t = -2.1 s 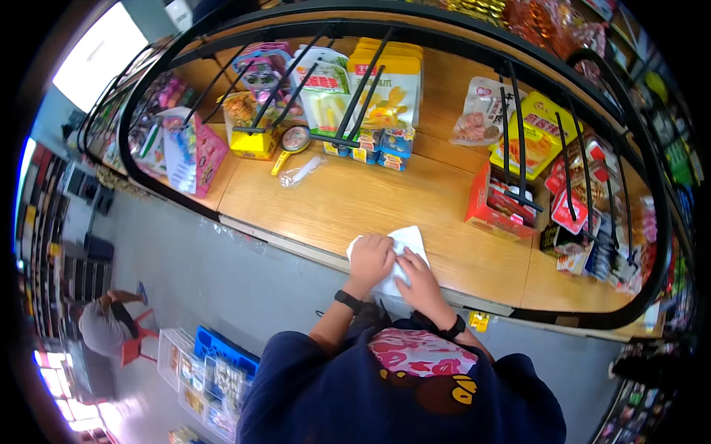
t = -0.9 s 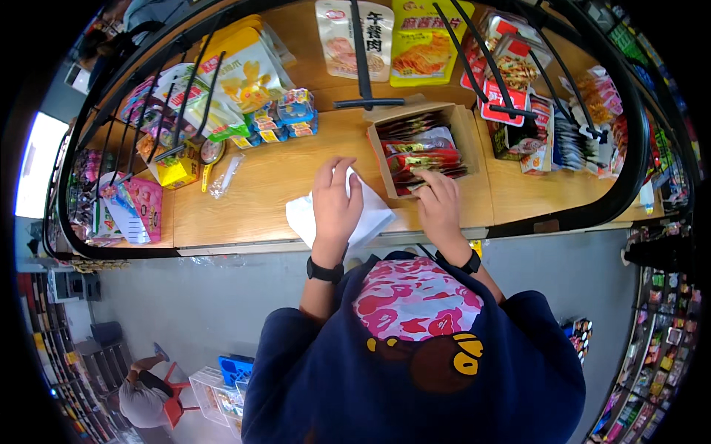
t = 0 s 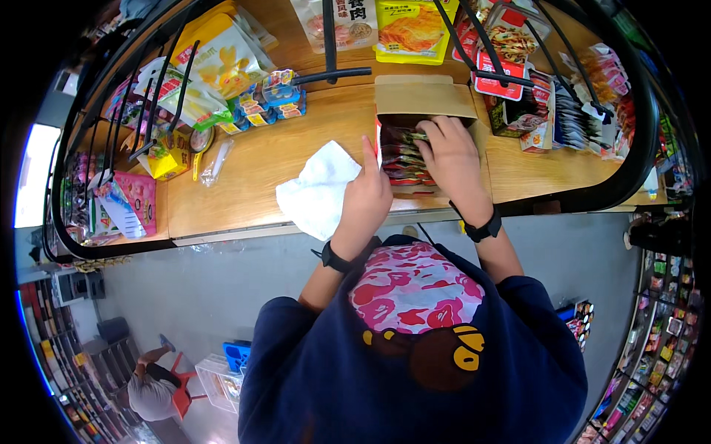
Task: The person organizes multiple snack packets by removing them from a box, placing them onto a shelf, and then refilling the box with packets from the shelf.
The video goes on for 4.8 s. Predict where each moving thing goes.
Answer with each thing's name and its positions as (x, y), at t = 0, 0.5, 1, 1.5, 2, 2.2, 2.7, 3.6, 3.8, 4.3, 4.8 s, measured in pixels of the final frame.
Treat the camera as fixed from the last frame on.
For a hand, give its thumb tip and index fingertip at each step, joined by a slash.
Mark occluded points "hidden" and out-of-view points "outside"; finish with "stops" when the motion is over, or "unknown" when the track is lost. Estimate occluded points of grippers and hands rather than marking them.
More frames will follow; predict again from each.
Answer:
red and yellow cardboard snack box: (428, 142) (428, 141) (429, 142) (428, 143) (421, 170) (420, 177) (428, 176) (414, 168) (395, 172) (414, 153) (401, 192)
bunch of red and white snack packets: (411, 155) (418, 153) (423, 153) (421, 154) (412, 183) (409, 191) (425, 182) (412, 152) (403, 143) (402, 169) (400, 204)
left hand: (382, 172)/(360, 134) (394, 172)/(371, 139) (396, 173)/(375, 141) (389, 172)/(373, 148) (360, 169)/(358, 165) (356, 164)/(361, 168) (374, 168)/(380, 174) (385, 207)/(374, 162) (360, 191)/(364, 160) (374, 123)/(368, 100) (305, 269)/(313, 222)
right hand: (420, 142)/(421, 126) (429, 141)/(444, 123) (436, 150)/(428, 135) (454, 165)/(445, 143) (472, 172)/(465, 162) (478, 189)/(466, 165) (494, 182)/(471, 160) (470, 166)/(451, 161) (451, 159)/(429, 158) (469, 176)/(443, 162) (456, 275)/(460, 178)

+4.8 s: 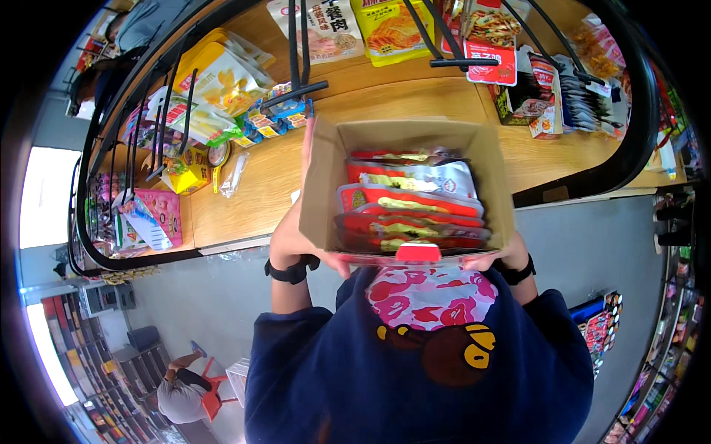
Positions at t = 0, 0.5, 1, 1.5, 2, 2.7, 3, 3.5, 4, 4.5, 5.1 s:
red and yellow cardboard snack box: (407, 191) (399, 213) (390, 187) (395, 155) (414, 146) (376, 165) (337, 176) (368, 180) (383, 196) (364, 203) (287, 206)
bunch of red and white snack packets: (409, 202) (401, 219) (417, 150) (429, 92) (394, 122) stops
red snack packet: hidden hidden hidden hidden hidden hidden hidden hidden (387, 176) (373, 177) (291, 201)
left hand: (321, 270)/(323, 224) (360, 235)/(344, 163) (325, 155)/(334, 141) (355, 97)/(379, 113) (374, 108)/(370, 101) (320, 191)/(318, 156) (273, 206)/(295, 185) (304, 191)/(315, 178) (336, 187)/(330, 164) (339, 255)/(342, 211) (260, 244)/(265, 225)
right hand: (465, 270)/(468, 173) (460, 279)/(444, 170) (443, 197)/(420, 172) (452, 139)/(413, 152) (481, 130)/(429, 135) (441, 146)/(393, 164) (388, 159)/(363, 177) (406, 187)/(411, 139) (420, 260)/(441, 163) (408, 263)/(416, 162) (335, 233)/(310, 165)

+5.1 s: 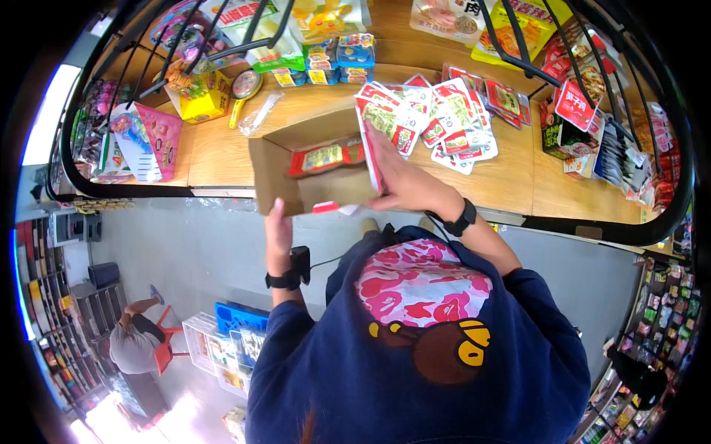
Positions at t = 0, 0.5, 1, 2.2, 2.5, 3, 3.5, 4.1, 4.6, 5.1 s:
red and yellow cardboard snack box: (318, 162) (330, 161) (330, 161) (330, 161) (330, 161) (330, 161) (330, 161) (323, 170) (335, 178) (371, 166)
red snack packet: (327, 158) (332, 162) (332, 162) (332, 162) (332, 162) (330, 166) (323, 168) (355, 177) (387, 186) (405, 190)
red snack packet: (389, 122) (389, 122) (398, 112) (349, 112) (354, 118) (333, 147) (338, 148) (364, 132) (369, 119) (369, 144)
left hand: (274, 198)/(281, 177) (256, 190)/(243, 150) (320, 193)/(320, 174) (313, 176)/(322, 155) (316, 186)/(309, 166) (340, 193)/(332, 151) (338, 197)/(344, 181) (375, 205)/(354, 202) (366, 222)/(374, 200) (380, 219)/(399, 194)
right hand: (367, 205)/(365, 125) (399, 147)/(398, 111) (407, 131)/(413, 116) (366, 128)/(372, 111) (364, 135)/(373, 114) (352, 164)/(356, 141) (356, 168)/(362, 144) (385, 130)/(369, 109) (400, 143)/(383, 94) (393, 137)/(391, 121)

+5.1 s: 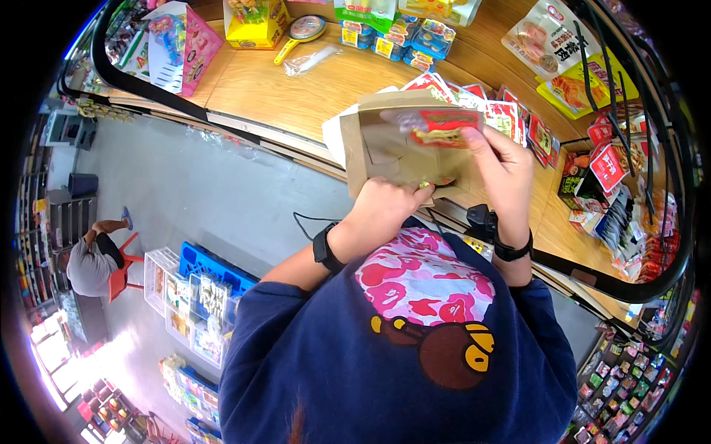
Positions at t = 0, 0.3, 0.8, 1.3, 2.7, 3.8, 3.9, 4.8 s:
red snack packet: (438, 127) (409, 167) (410, 168) (408, 157) (427, 180) stops
left hand: (403, 203)/(428, 185) (401, 205)/(425, 189) (402, 205)/(421, 190) (405, 198)/(420, 183) (404, 199)/(408, 191) (404, 198)/(427, 176) stops
right hand: (460, 130)/(460, 115) (429, 149)/(426, 155) (422, 159)/(417, 118) (437, 149)/(427, 142) (508, 133)/(510, 117) (472, 166)/(474, 123) (471, 162)/(473, 124) (461, 161)/(463, 122)

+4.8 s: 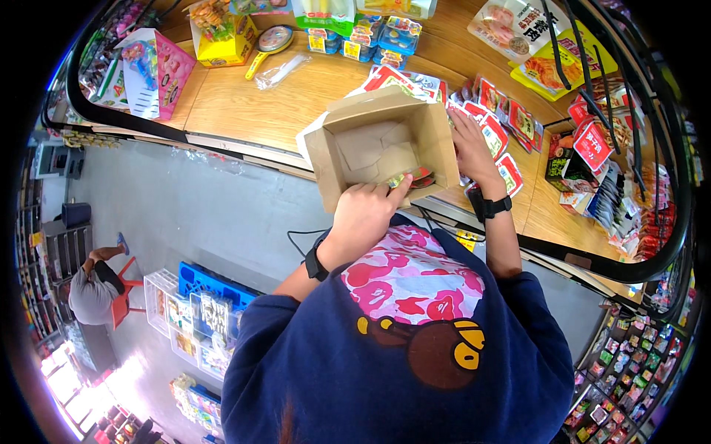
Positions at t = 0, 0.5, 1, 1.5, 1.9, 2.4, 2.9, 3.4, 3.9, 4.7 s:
red snack packet: (409, 178) (408, 178) (410, 178) (412, 178) (412, 178) (412, 178) (415, 178) (418, 179) (421, 179) (424, 178)
red snack packet: (505, 175) (505, 175) (494, 194) (497, 194) (505, 192) (540, 170) (371, 173) (363, 176) (406, 166) (412, 165)
left hand: (386, 199)/(408, 175) (386, 200)/(408, 176) (386, 198)/(408, 174) (387, 199)/(407, 174) (387, 201)/(394, 183) (388, 200)/(396, 185) (389, 197)/(393, 188) (392, 199)/(395, 181) (389, 195)/(400, 170) (392, 195)/(414, 168)
right hand: (443, 155)/(441, 115) (499, 145)/(521, 137) (483, 172)/(506, 175) (488, 193)/(506, 168) (487, 197)/(507, 181) (548, 179)/(553, 166) (399, 166)/(387, 158) (398, 177)/(394, 172) (504, 145)/(514, 127) (475, 172)/(497, 160)

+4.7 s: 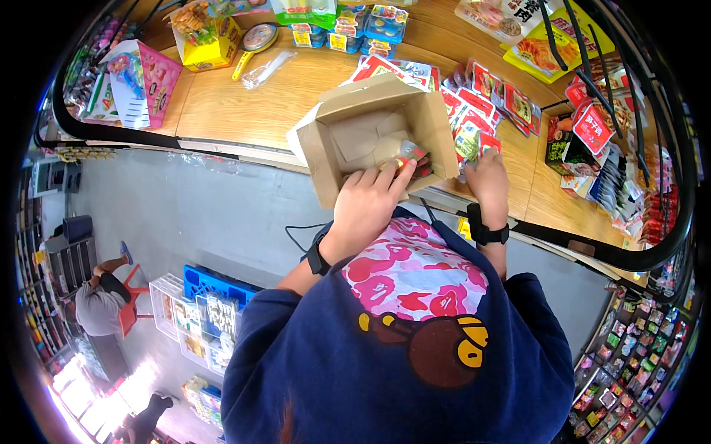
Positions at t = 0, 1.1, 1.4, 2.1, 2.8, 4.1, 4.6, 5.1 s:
red and yellow cardboard snack box: (377, 140) (385, 142) (388, 143) stops
red snack packet: (402, 158) (362, 168) (353, 174) (386, 167) (419, 161) hidden hidden hidden
red snack packet: (475, 145) (368, 162) (363, 139) (364, 168) (385, 160) hidden (357, 173) hidden
red snack packet: hidden (476, 137) (476, 137) (476, 137) (476, 137) (395, 154) (370, 160) hidden
left hand: (388, 187)/(408, 159) (390, 194)/(388, 187) (389, 196)/(391, 183) (389, 193)/(389, 182) (390, 191)/(402, 160) (392, 193)/(391, 183) (388, 197)/(388, 185) (392, 184)/(388, 172)
right hand: (472, 158)/(494, 145) (390, 163)/(376, 151) (393, 149)/(386, 130) (388, 168)/(379, 164) (476, 136)/(490, 119) (394, 168)/(375, 152) (392, 161)/(386, 149) (393, 164)/(392, 153)

